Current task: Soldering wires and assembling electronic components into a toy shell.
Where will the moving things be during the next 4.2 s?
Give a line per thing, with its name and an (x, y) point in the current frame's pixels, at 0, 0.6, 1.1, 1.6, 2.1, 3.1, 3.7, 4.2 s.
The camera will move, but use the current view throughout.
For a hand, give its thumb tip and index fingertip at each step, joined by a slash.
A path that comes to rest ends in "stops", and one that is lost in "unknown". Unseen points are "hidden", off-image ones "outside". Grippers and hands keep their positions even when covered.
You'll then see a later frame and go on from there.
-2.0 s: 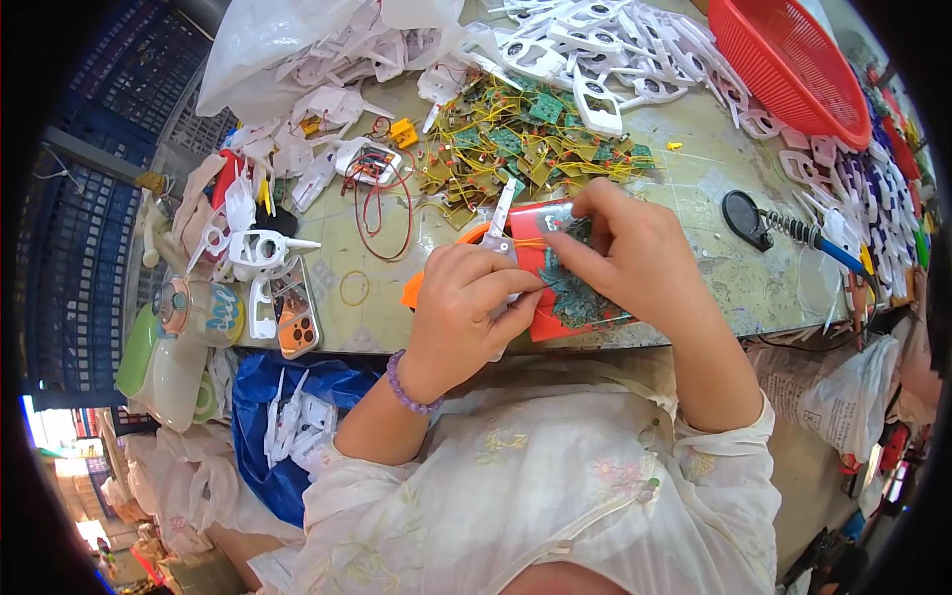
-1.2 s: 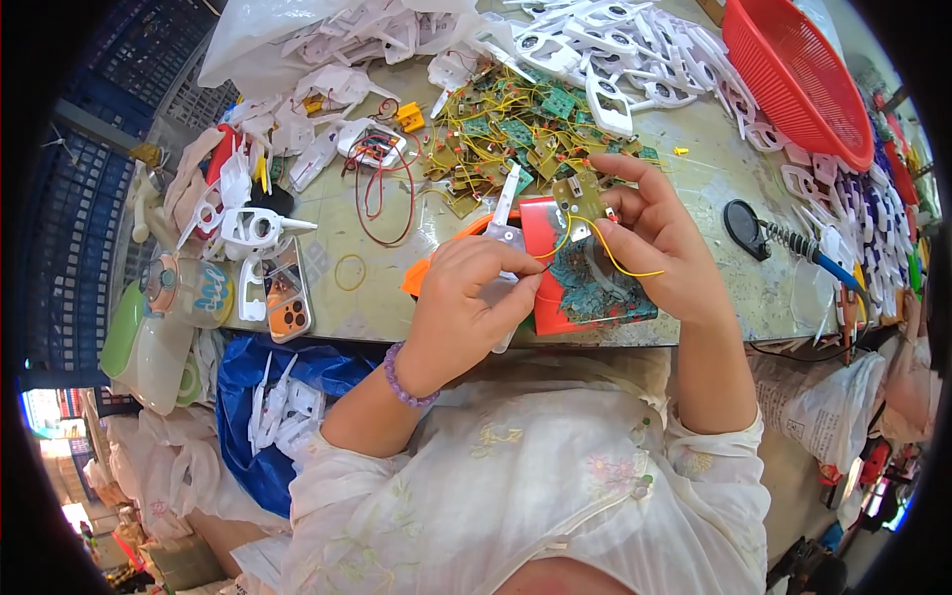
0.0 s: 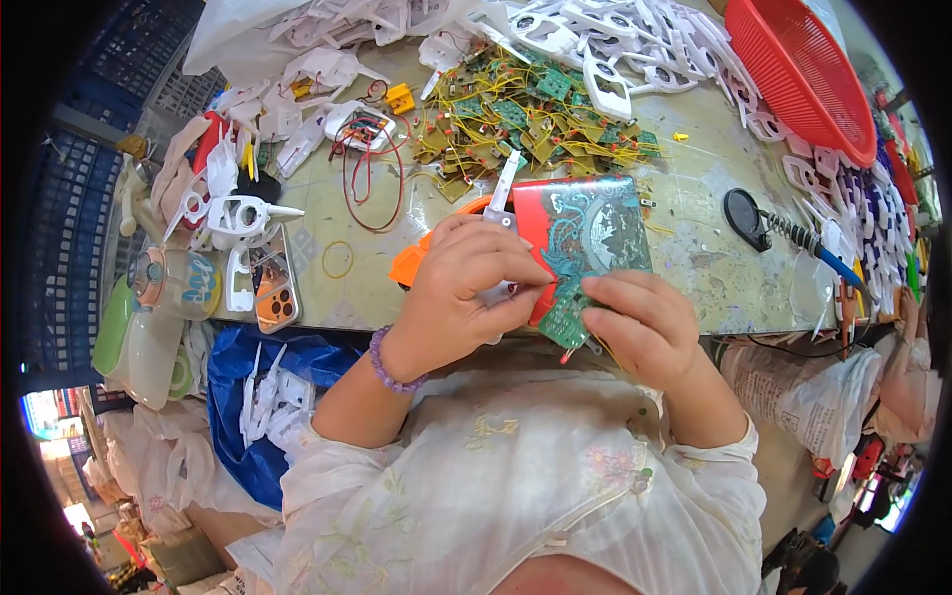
small green circuit board with yellow wires: (570, 318) (598, 248) (588, 224) (594, 253) (600, 257) (588, 247) stops
left hand: (530, 288)/(538, 276) (532, 286)/(542, 277) (530, 285)/(539, 273) (541, 276)/(541, 268) (548, 278)/(550, 273) (557, 280)/(558, 271) stops
right hand: (590, 325)/(589, 307) (631, 252)/(612, 235) (598, 236)/(620, 201) (627, 279)/(608, 240) (620, 279)/(609, 249) (616, 249)/(585, 199) (672, 241)/(683, 198) (611, 258)/(615, 222)

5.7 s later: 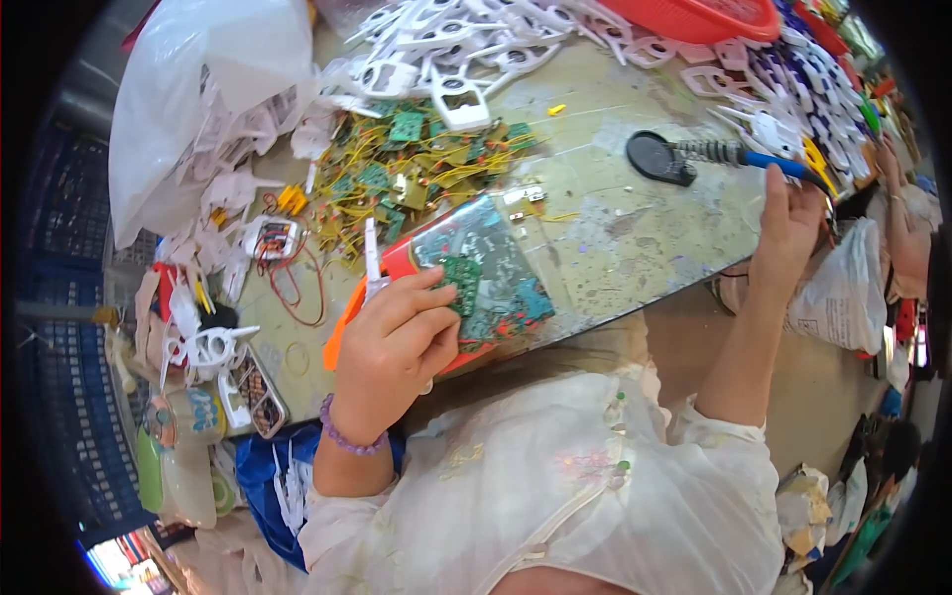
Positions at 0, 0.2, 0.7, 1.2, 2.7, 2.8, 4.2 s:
blue and black soldering iron: (753, 158) (755, 156) (779, 314) (619, 354) (604, 383) (605, 383) (621, 329)
right hand: (772, 168)/(795, 160) (761, 144)/(759, 146) (856, 329)/(834, 326) (695, 387)/(673, 354) (657, 440)/(652, 398) (659, 440)/(654, 397) (685, 376)/(680, 332)

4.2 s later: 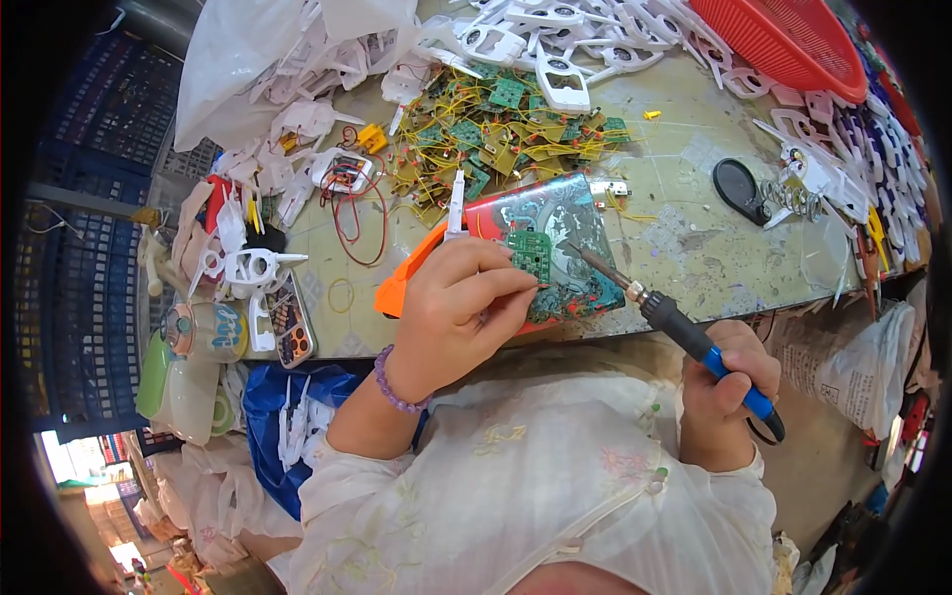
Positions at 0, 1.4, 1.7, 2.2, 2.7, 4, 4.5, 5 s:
small green circuit board with yellow wires: (528, 256) (530, 251) (533, 251) (525, 251) (529, 241) (540, 265) (447, 206) (427, 262)
blue and black soldering iron: (684, 333) (660, 360) (680, 359) (890, 282) (827, 208) (821, 220) stops
left hand: (524, 292)/(525, 278) (515, 296)/(519, 284) (516, 296)/(520, 284) (509, 292)/(510, 282) (512, 275)/(508, 268) (555, 267)/(544, 217) (425, 238)/(411, 179) (413, 281)/(416, 228)
right hand: (730, 394)/(733, 352) (701, 414)/(695, 374) (720, 421)/(713, 378) (925, 298)/(911, 291) (802, 184)/(798, 196) (660, 254)/(664, 246) (555, 241)/(547, 212) (515, 299)/(468, 253)

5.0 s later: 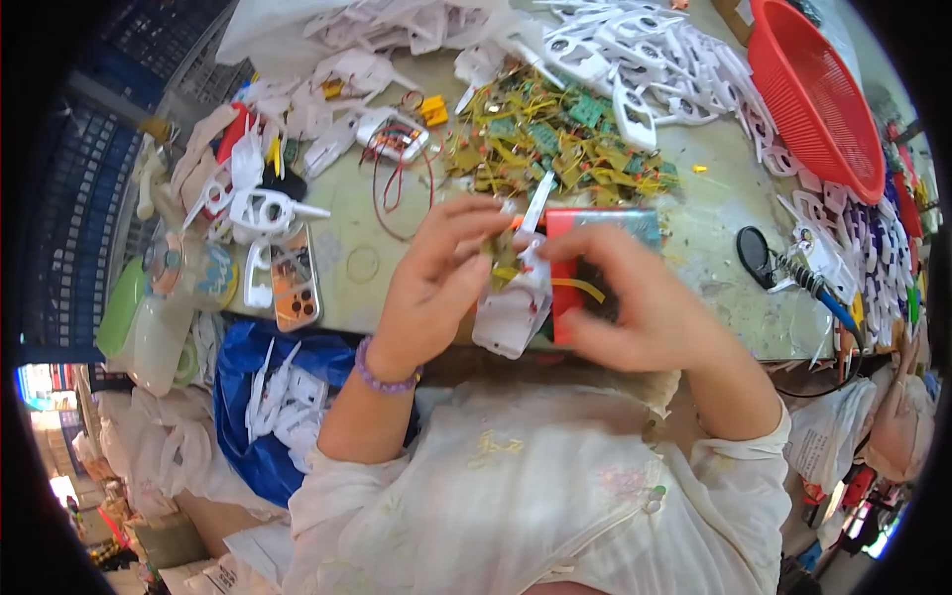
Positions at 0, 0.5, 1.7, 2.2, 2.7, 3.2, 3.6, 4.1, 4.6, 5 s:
small green circuit board with yellow wires: (501, 250) (483, 259) (486, 248) (467, 255) (448, 261) hidden hidden hidden hidden (524, 227)
white toy front shell with speaker: hidden hidden hidden hidden hidden (627, 249) (619, 274) (614, 256) (598, 253) (593, 250)
left hand: (480, 265)/(499, 212) (468, 274)/(471, 235) (478, 229)/(478, 226) (484, 239)/(480, 230) (490, 252)/(487, 242) (525, 258)/(524, 250) (514, 257)/(513, 246) (496, 271)/(500, 253) (589, 288)/(593, 279) (583, 287)/(583, 281)
right hand: (581, 305)/(552, 252) (527, 282)/(511, 266) unknown

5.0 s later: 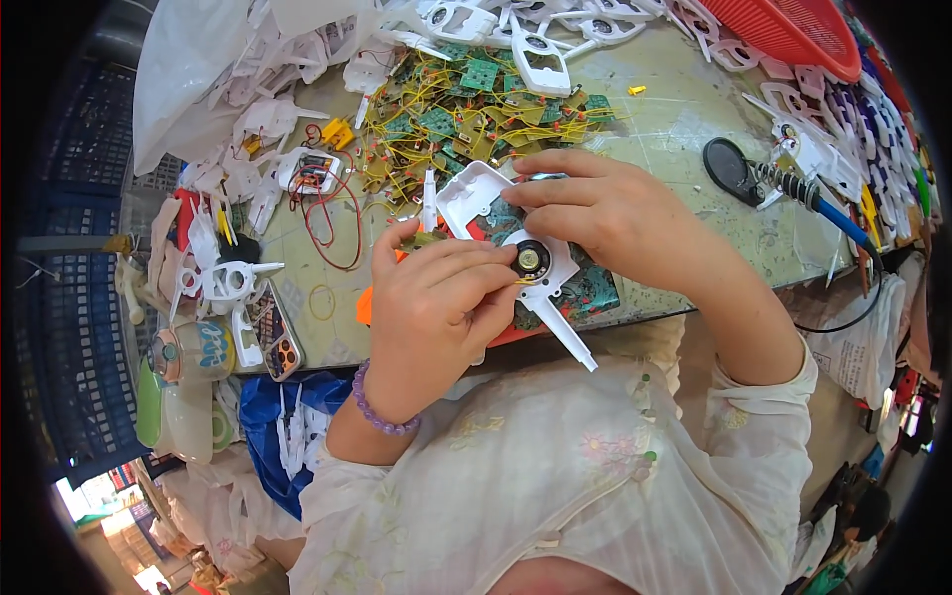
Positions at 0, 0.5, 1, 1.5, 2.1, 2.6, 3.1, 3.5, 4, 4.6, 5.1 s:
blue and black soldering iron: (818, 204) (818, 204) (821, 194) (707, 383) (653, 384) (612, 410) (685, 396) (678, 321) (698, 303) (701, 336) (683, 330)
right hand: (567, 231)/(544, 221) (694, 203)/(684, 175) (832, 191)/(825, 189) (745, 422)/(759, 397) (679, 420)/(697, 397) (641, 444)/(652, 440) (708, 462)/(735, 430) (700, 382)/(724, 342) (726, 371)/(740, 323) (758, 394)/(762, 346) (733, 373)/(738, 337)

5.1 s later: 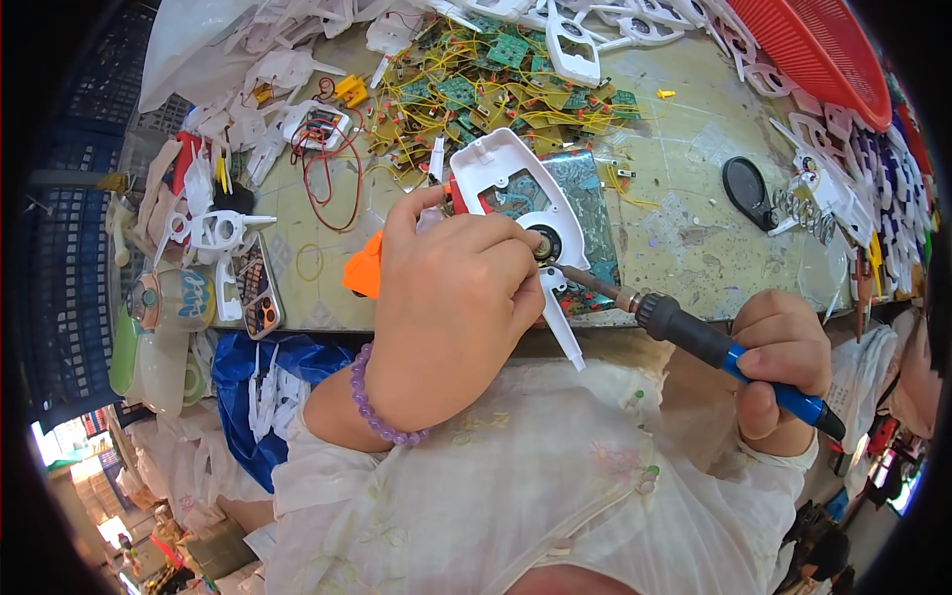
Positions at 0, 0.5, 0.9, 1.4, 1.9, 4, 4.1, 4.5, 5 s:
blue and black soldering iron: (699, 341) (689, 353) (834, 326) (848, 257) (848, 276) stops
white toy front shell with speaker: (522, 211) (524, 212) (527, 209) (524, 212) (520, 212) hidden hidden (483, 279) (478, 268)
white toy back shell with antenna: (433, 186) (433, 186) (433, 186) (433, 186) (433, 186) hidden hidden (420, 294) (430, 279)
left hand: (525, 273)/(522, 266) (526, 273)/(524, 266) (525, 273)/(525, 267) (518, 272)/(515, 272) (478, 229)/(494, 208) (382, 233)/(378, 223) (359, 229)/(366, 206) (400, 258)/(395, 257) (405, 229)/(419, 183)
right hand: (733, 393)/(743, 357) (724, 405)/(734, 385) (870, 388)/(865, 365) (878, 264)/(868, 264) (594, 341)/(585, 319) (341, 341)/(279, 317) (304, 325)/(268, 286) (384, 192)/(388, 161) (398, 192)/(408, 132)

